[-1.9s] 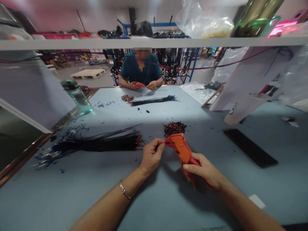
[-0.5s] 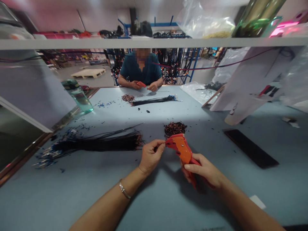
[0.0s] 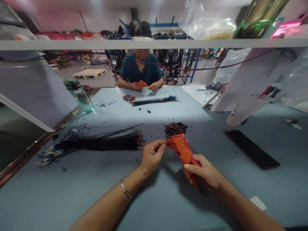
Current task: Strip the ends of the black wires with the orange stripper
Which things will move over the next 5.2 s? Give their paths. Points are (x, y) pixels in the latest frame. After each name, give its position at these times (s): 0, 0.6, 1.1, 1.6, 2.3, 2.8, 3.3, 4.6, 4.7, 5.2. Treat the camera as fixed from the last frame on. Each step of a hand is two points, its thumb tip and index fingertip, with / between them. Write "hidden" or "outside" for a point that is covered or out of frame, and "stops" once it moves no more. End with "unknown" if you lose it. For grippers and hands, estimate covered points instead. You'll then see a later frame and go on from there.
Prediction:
orange wire stripper: (185, 153) (195, 147) (188, 150) (178, 157) (178, 155) (178, 155) (178, 153) (192, 145) stops
thin black wire: (158, 148) (157, 145) (159, 147) (150, 146) (151, 146) (150, 146) (151, 147) (158, 147) (159, 149) (145, 144)
left hand: (159, 145)/(161, 147) (158, 143)/(159, 145) (161, 146)/(161, 149) (168, 153)/(166, 153) (171, 154)/(170, 154) (170, 154)/(170, 154) (168, 151)/(167, 154) (154, 144)/(156, 143) (155, 147)/(157, 146) (158, 148)/(162, 146)
right hand: (177, 166)/(182, 173) (185, 158)/(180, 157) (180, 158)/(178, 151) (175, 162)/(171, 150) (175, 159)/(172, 151) (177, 160)/(173, 154) (177, 159)/(174, 156) (186, 153)/(178, 150) (185, 152)/(178, 149) (185, 150)/(178, 148)

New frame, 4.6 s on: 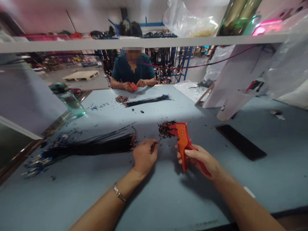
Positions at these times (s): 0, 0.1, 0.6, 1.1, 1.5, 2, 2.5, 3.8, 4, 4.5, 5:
orange wire stripper: (184, 142) (184, 141) (185, 141) (185, 141) (184, 142) (182, 143) (176, 149) (179, 148) (176, 151) (179, 148) (176, 151)
thin black wire: (152, 147) (154, 148) (139, 145) (139, 145) (142, 145) (143, 143) (149, 146) (146, 140) stops
left hand: (148, 145)/(150, 143) (149, 147)/(151, 146) (152, 148)/(157, 146) (152, 148)/(154, 140) (153, 148)/(153, 151) (155, 147)/(154, 151) (162, 157)/(163, 160) (151, 143)/(153, 145) stops
right hand: (178, 151)/(171, 148) (178, 150)/(171, 147) (178, 148)/(172, 146) (177, 148)/(172, 147) (176, 150)/(171, 148) (175, 155)/(170, 151) (171, 165)/(166, 162) (175, 163)/(166, 157) (173, 167)/(165, 160) (171, 163)/(168, 158) (175, 164)/(166, 160)

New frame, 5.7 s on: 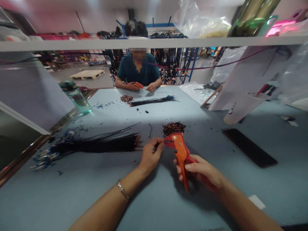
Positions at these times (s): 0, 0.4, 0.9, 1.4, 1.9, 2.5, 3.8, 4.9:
orange wire stripper: (182, 153) (183, 153) (183, 153) (183, 153) (184, 151) (202, 141) (176, 156) (177, 155)
thin black wire: (151, 138) (151, 138) (151, 139) (151, 140) (151, 139) (150, 138) (156, 142) (157, 143)
left hand: (157, 143)/(158, 146) (157, 144)/(159, 147) (157, 145)/(158, 147) (156, 146)/(157, 149) (157, 145)/(159, 148) (154, 144)/(156, 146) (166, 156)/(165, 155) (170, 156)/(170, 155)
right hand: (178, 168)/(170, 163) (177, 166)/(172, 165) (175, 166)/(176, 169) (173, 165)/(180, 174) (176, 163)/(179, 169) (189, 150)/(186, 152) (174, 161)/(170, 149) (178, 162)/(173, 158)

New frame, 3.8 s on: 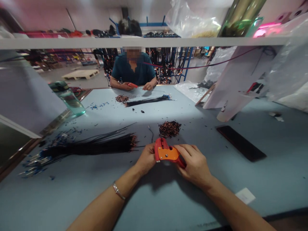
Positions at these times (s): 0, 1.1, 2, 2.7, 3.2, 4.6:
orange wire stripper: (172, 155) (173, 154) (185, 145) (178, 150) (178, 151) (180, 155)
thin black wire: (152, 141) (153, 142) (148, 136) (150, 137) stops
left hand: (162, 155)/(161, 154) (165, 155)/(166, 153) (151, 142)/(153, 144) (153, 143)/(155, 144) (154, 143)/(156, 144) (153, 146)/(155, 147)
right hand: (170, 159)/(166, 147) (173, 160)/(169, 156) (180, 155)/(172, 152) (175, 166)/(167, 161) (175, 165)/(167, 162) (174, 172)/(171, 169)

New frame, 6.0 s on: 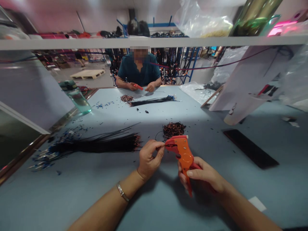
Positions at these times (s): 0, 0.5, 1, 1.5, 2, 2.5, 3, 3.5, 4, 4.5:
orange wire stripper: (186, 158) (185, 157) (185, 156) (184, 156) (187, 152) (195, 146) (181, 156) (176, 159) stops
thin black wire: (156, 139) (156, 139) (156, 139) (157, 139) (156, 138) (155, 137) (156, 138) (146, 147) stops
left hand: (156, 147)/(159, 148) (156, 147)/(159, 148) (156, 147)/(158, 149) (156, 147)/(158, 149) (156, 146)/(158, 147) (157, 145)/(159, 146) (156, 145)/(158, 146) (164, 154)/(162, 153) (166, 156)/(167, 155) (168, 157)/(168, 157)
right hand: (180, 175)/(175, 172) (179, 173)/(176, 173) (176, 172)/(178, 178) (173, 168)/(180, 176) (179, 164)/(180, 169) (185, 157)/(179, 153) (177, 165)/(173, 154) (176, 163)/(171, 151) (175, 161)/(170, 149) (177, 160)/(172, 156)

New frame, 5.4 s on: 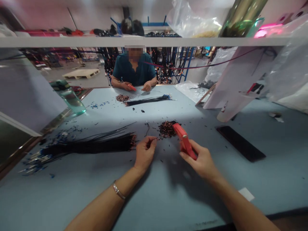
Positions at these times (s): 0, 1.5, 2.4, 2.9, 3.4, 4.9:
orange wire stripper: (186, 142) (185, 149) (183, 149) (180, 149) (180, 149) (181, 155)
left hand: (150, 140)/(151, 143) (149, 140)/(150, 141) (154, 142)/(157, 143) (153, 142)/(155, 142) (152, 142)/(155, 141) (153, 146)/(156, 146)
right hand: (176, 153)/(174, 147) (181, 158)/(180, 149) (181, 160)/(169, 155) (177, 160)/(166, 156) (178, 163)/(167, 157) (178, 172)/(167, 164)

